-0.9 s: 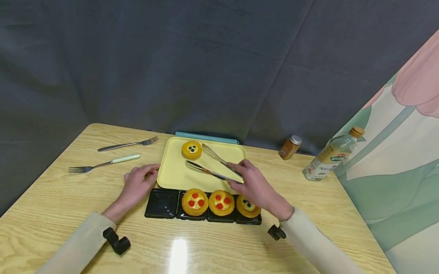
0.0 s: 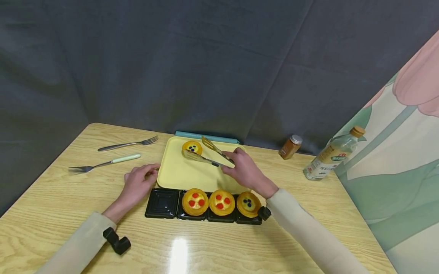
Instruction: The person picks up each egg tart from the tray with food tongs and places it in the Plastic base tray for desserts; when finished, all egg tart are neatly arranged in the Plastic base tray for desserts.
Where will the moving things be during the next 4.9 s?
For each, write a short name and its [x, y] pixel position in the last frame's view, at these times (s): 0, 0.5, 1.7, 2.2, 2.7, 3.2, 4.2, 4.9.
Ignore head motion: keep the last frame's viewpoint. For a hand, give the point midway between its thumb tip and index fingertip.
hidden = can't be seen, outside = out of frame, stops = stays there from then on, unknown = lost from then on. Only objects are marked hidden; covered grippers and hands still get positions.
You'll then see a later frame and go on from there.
metal food tongs: [213, 155] [211, 155] [214, 157] [215, 161] [215, 166] [214, 173] [200, 192] [193, 202]
blueberry egg tart: [192, 150] [192, 150] [194, 150] [196, 153] [193, 158] [190, 163] [171, 181] [163, 195]
right hand: [226, 160] [224, 160] [227, 162] [230, 166] [230, 172] [230, 179] [218, 197] [210, 205]

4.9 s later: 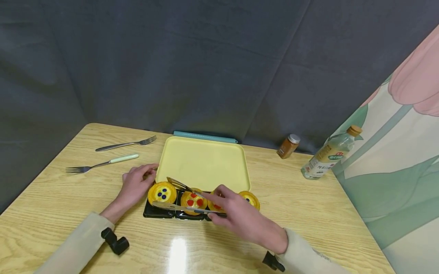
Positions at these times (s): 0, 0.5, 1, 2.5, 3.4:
metal food tongs: [192, 202] [190, 204] [190, 205] [272, 201] [285, 196]
right hand: [209, 205] [208, 206] [208, 208] [283, 207] [298, 200]

